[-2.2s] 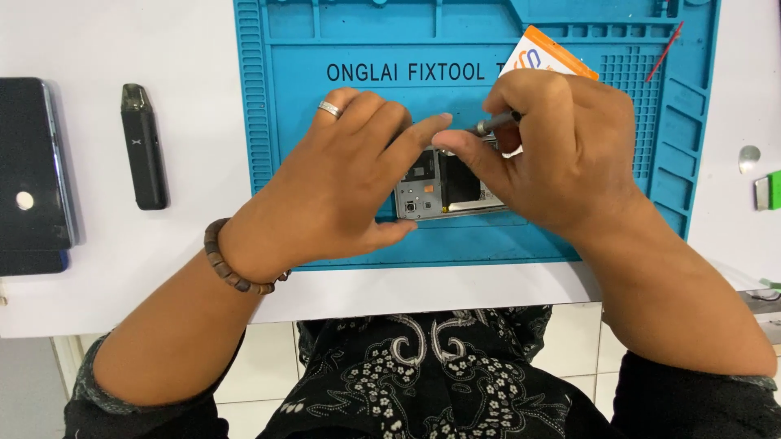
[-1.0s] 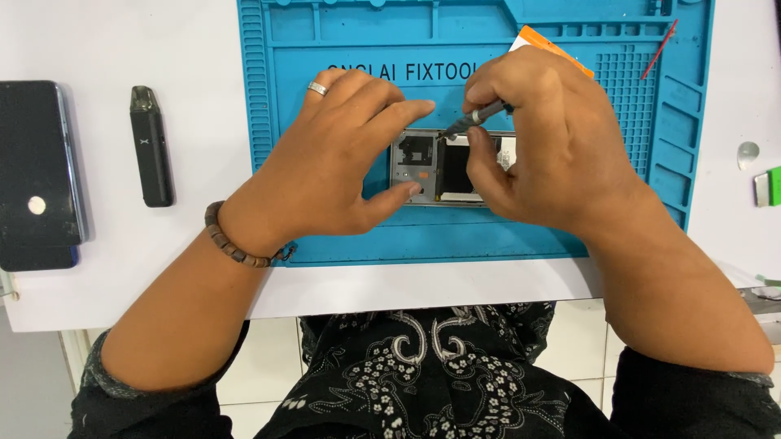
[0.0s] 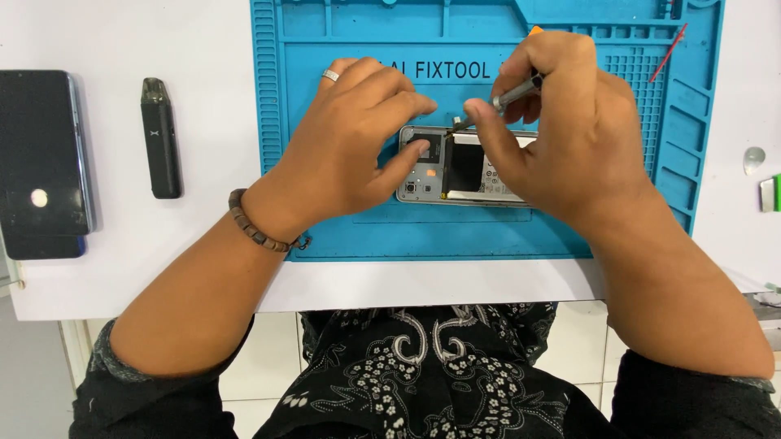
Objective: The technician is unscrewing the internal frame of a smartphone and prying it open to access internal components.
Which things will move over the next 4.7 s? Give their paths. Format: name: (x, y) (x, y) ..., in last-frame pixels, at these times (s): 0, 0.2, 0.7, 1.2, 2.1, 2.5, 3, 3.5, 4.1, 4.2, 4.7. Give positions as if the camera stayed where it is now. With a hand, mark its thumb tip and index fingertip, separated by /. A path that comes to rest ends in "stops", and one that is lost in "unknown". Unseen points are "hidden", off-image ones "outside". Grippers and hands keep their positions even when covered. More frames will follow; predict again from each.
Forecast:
silver precision screwdriver: (502, 101) (510, 98) (508, 94) (515, 84) (487, 84) (486, 84) (517, 60) (515, 57) (482, 84) (477, 86) (446, 105)
left hand: (424, 143)/(427, 113) (432, 140)/(434, 117) (420, 127)/(428, 113) (427, 135)/(434, 117) (414, 121)/(426, 123) (416, 124)/(428, 125) (436, 123)/(452, 104) (449, 74)/(445, 79) (398, 76)/(407, 71) (375, 65)/(390, 62) (354, 72)/(363, 65)
right hand: (468, 104)/(518, 76) (487, 85)/(526, 75) (488, 78)/(526, 65) (495, 73)/(536, 53) (485, 60)/(496, 33) (482, 62)/(494, 33) (521, 30)/(525, 31) (517, 34)/(550, 13) (470, 77)/(499, 49) (461, 85)/(482, 60) (400, 106)/(455, 93)

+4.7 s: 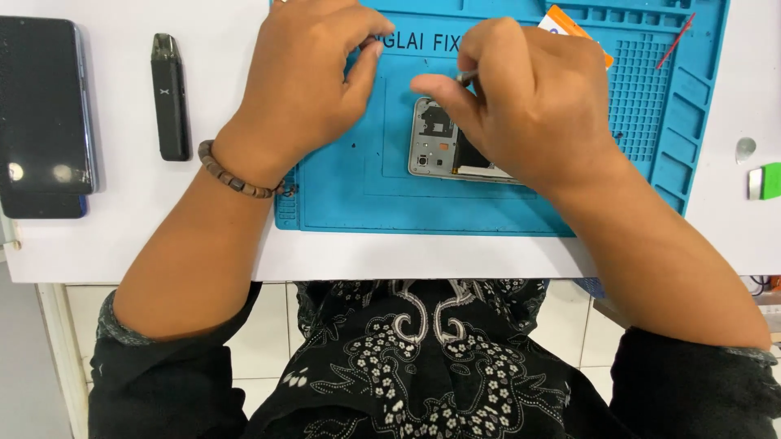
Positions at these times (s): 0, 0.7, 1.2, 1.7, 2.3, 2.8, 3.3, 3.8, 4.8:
silver precision screwdriver: (467, 77) (465, 68) (491, 56) (474, 75) (453, 88) (450, 88) (499, 55) (483, 73) (489, 64)
opened smartphone with exposed battery: (473, 149) (473, 149) (480, 142) (460, 131) (460, 131) (460, 131) (477, 137) stops
left hand: (377, 41)/(385, 35) (396, 61)/(404, 56) (423, 101)/(425, 93) (420, 63)/(425, 48) (408, 43)/(409, 40) (411, 53)/(412, 49) (424, 101)/(419, 98) (409, 80)/(415, 76) (409, 111)/(417, 101)
right hand: (423, 76)/(477, 65) (425, 87)/(472, 48) (469, 38)/(509, 33) (459, 58)/(486, 53) (445, 96)/(460, 65) (468, 97)/(455, 69) (472, 37)/(520, 35) (458, 58)/(499, 52) (463, 51)/(506, 39)

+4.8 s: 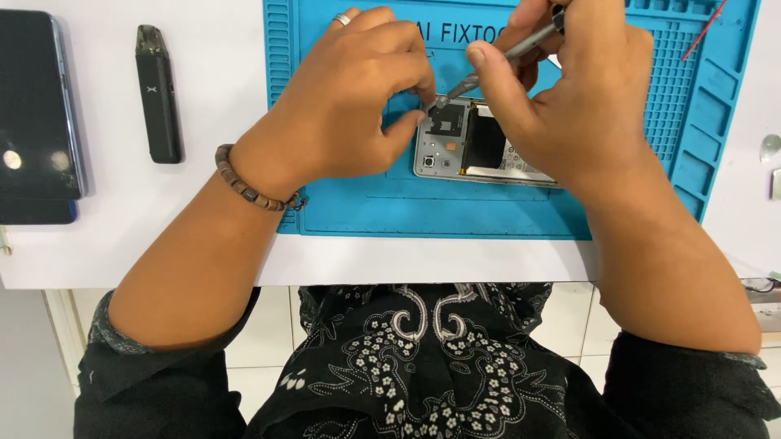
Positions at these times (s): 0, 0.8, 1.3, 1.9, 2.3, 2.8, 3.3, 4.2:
silver precision screwdriver: (503, 60) (460, 67) (495, 56) (506, 74) (491, 96) (481, 100) (471, 103) (505, 67)
left hand: (414, 109)/(422, 100) (403, 95)/(407, 93) (431, 109)/(434, 98) (420, 41)/(408, 57) (410, 32)/(406, 45) (413, 35)/(403, 56) (418, 39)/(406, 61) (422, 114)/(432, 100)
right hand: (473, 45)/(523, 33) (447, 23)/(476, 22) (489, 13)/(506, 22) (488, 56)/(530, 49) (439, 88)/(500, 76) (459, 98)/(470, 110) (435, 123)/(477, 78) (483, 59)/(520, 34)

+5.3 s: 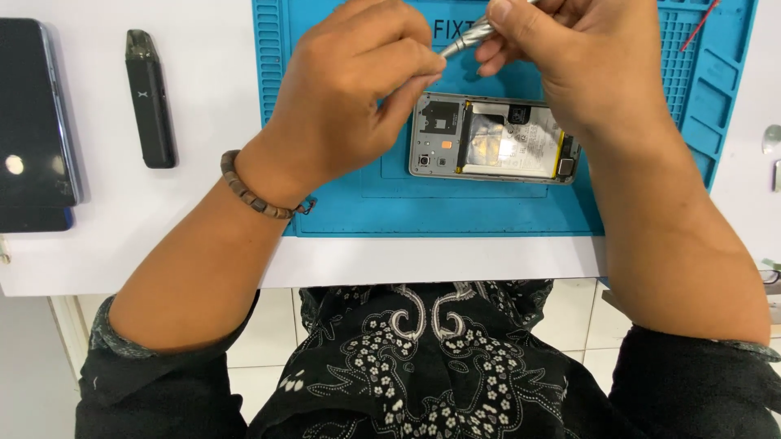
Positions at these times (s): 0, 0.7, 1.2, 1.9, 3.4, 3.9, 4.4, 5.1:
silver precision screwdriver: (484, 28) (477, 98) (436, 136) (457, 122) (515, 74) (463, 130) hidden hidden
opened smartphone with exposed battery: (493, 139) (493, 139) (493, 139) (493, 139) (493, 139) (493, 139) (476, 115) (430, 118)
left hand: (430, 54)/(429, 71) (411, 34)/(415, 44) (406, 25)/(409, 24) (416, 50)/(418, 45) (411, 71)/(404, 85) (416, 32)/(413, 19) (420, 107)/(421, 67) (422, 101)/(424, 67)
right hand: (489, 7)/(495, 2) (457, 97)/(487, 74) (458, 131)/(440, 117) (456, 142)/(453, 94) (494, 63)/(529, 37) (443, 129)/(467, 106) (426, 157)/(432, 181) (469, 153)/(432, 154)

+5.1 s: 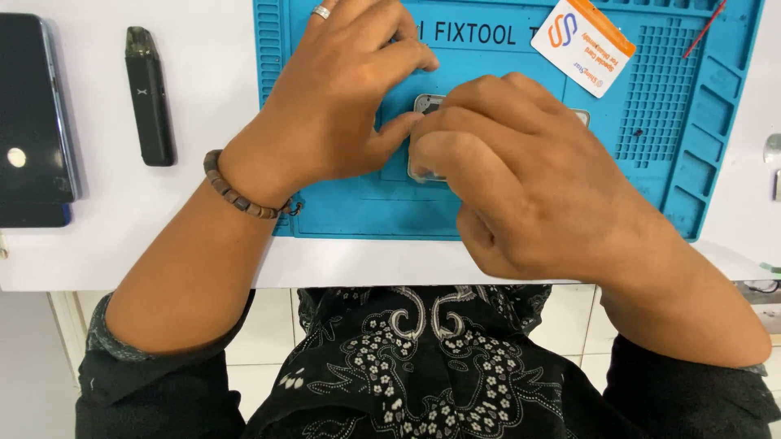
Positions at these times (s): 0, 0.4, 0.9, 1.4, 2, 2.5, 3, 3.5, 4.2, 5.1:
silver precision screwdriver: hidden (477, 128) (492, 132) (477, 150) (432, 183) (445, 182) (490, 157) (478, 129) (511, 92) (522, 112)
opened smartphone with exposed battery: (430, 122) (493, 139) (478, 141) (450, 135) (472, 131) (476, 133) (481, 138) (478, 142) (489, 143) (489, 143)
left hand: (422, 104)/(425, 70) (396, 126)/(424, 120) (408, 40)/(410, 49) (428, 110)/(432, 55) (422, 127)/(433, 56) (422, 129)/(432, 60) (407, 126)/(440, 90) (405, 112)/(423, 89) (446, 131)/(446, 133) (416, 33)/(418, 44)
right hand: (467, 160)/(430, 160) (456, 119)/(490, 95) (483, 121)/(501, 100) (438, 149)/(474, 125) (463, 185)/(450, 189) (422, 187)/(461, 167) (465, 148)/(502, 133) (460, 117)/(492, 88) (497, 82)/(537, 55) (513, 104)/(550, 87)

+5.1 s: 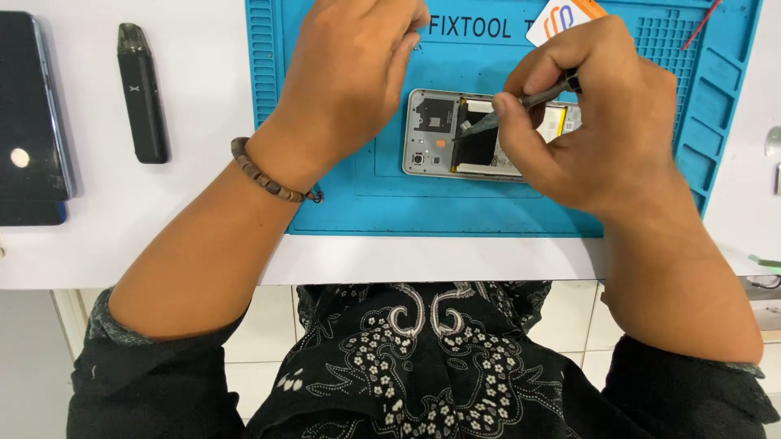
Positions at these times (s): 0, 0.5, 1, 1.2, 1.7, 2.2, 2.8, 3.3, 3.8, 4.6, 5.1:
silver precision screwdriver: (520, 105) (510, 115) (497, 126) (491, 127) (548, 85) (486, 90) (490, 88) (529, 56) (492, 114) (481, 127) (473, 136)
opened smartphone with exposed battery: (488, 137) (488, 137) (488, 137) (488, 137) (489, 135) (497, 132) (495, 133) (497, 130) (435, 125) stops
left hand: (412, 26)/(414, 37) (406, 17)/(424, 5) (439, 61)/(440, 46) (441, 73)/(443, 63) (449, 128)/(449, 118) (428, 94)/(446, 81) (430, 108)/(446, 93) (474, 99)/(459, 107) (423, 39)/(420, 48) (423, 27)/(419, 28) (430, 35)/(421, 33)
right hand: (510, 97)/(547, 79) (498, 130)/(498, 135) (469, 123)/(509, 96) (525, 137)/(496, 99) (527, 63)/(576, 49) (478, 60)/(494, 37) (478, 58)/(494, 38) (529, 9)/outside (479, 91)/(514, 86) (459, 145)/(460, 143) (422, 149)/(474, 116)

